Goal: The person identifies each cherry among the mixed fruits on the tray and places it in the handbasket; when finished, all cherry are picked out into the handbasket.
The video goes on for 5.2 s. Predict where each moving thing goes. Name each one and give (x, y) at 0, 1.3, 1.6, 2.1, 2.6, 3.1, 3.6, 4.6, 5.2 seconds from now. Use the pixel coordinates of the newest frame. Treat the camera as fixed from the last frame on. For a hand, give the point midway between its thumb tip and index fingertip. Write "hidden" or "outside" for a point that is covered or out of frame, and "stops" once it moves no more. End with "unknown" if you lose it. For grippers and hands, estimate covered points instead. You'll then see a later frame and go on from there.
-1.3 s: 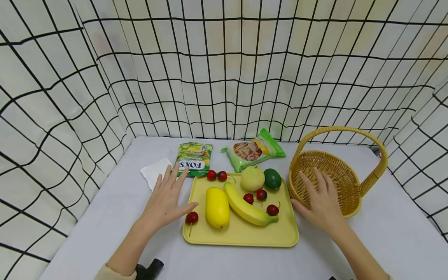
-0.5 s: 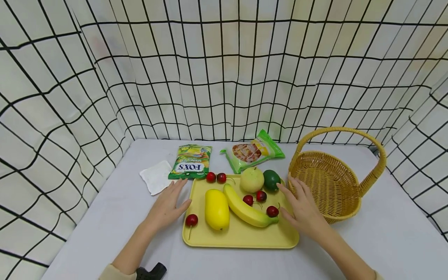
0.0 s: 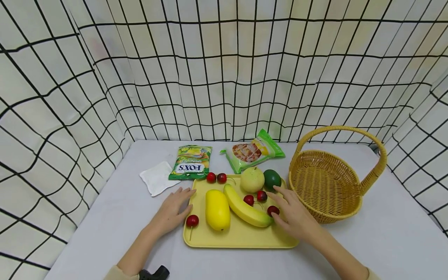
red cherry: (273, 212) (274, 211) (273, 210) (273, 209) (275, 206) (286, 196) (300, 189) (306, 185) (301, 186)
right hand: (261, 203) (261, 209) (260, 209) (260, 207) (263, 205) (274, 196) (287, 188) (295, 184) (290, 186)

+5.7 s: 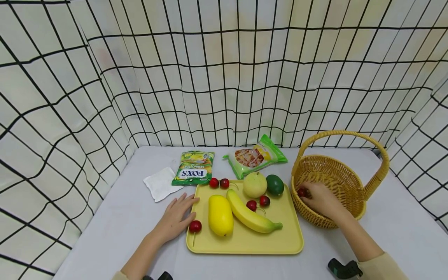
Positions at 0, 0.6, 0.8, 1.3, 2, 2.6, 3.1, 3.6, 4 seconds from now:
right hand: (291, 193) (291, 192) (292, 191) (293, 187) (287, 185) (270, 193) (261, 196) (258, 200) (256, 202)

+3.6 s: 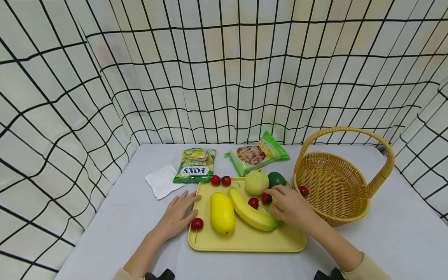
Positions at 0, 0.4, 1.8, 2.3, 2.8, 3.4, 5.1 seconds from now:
dark red cherry: (267, 198) (266, 199) (265, 203) (266, 204) (263, 208) (263, 207) (279, 196)
right hand: (260, 198) (258, 200) (256, 204) (258, 205) (260, 206) (253, 206) (270, 198)

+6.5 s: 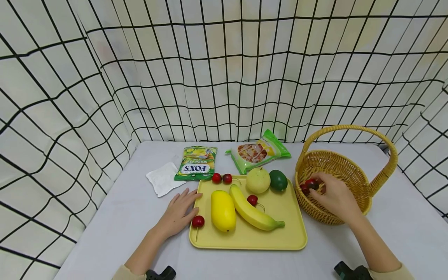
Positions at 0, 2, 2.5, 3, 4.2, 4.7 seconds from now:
right hand: (301, 185) (304, 186) (304, 184) (296, 182) (264, 195) (254, 199)

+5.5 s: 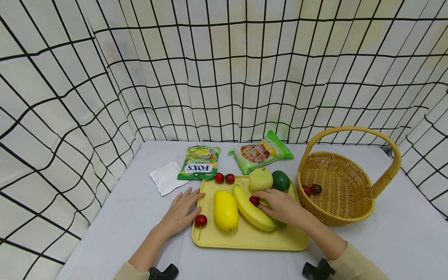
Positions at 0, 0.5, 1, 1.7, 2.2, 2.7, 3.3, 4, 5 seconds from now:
red cherry: (255, 201) (258, 202) (261, 203) (268, 200) (275, 195) (287, 190) (301, 184) (311, 186) (314, 190)
right hand: (247, 202) (248, 203) (251, 203) (257, 201) (265, 197) (277, 191) (290, 185) (301, 186) (305, 190)

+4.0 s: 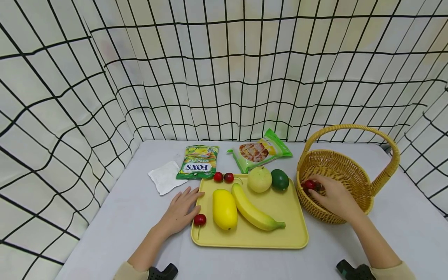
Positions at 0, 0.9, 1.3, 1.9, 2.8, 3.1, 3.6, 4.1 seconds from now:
right hand: (299, 185) (304, 189) (305, 189) (305, 188) (305, 185) (303, 185) (295, 186) (283, 188)

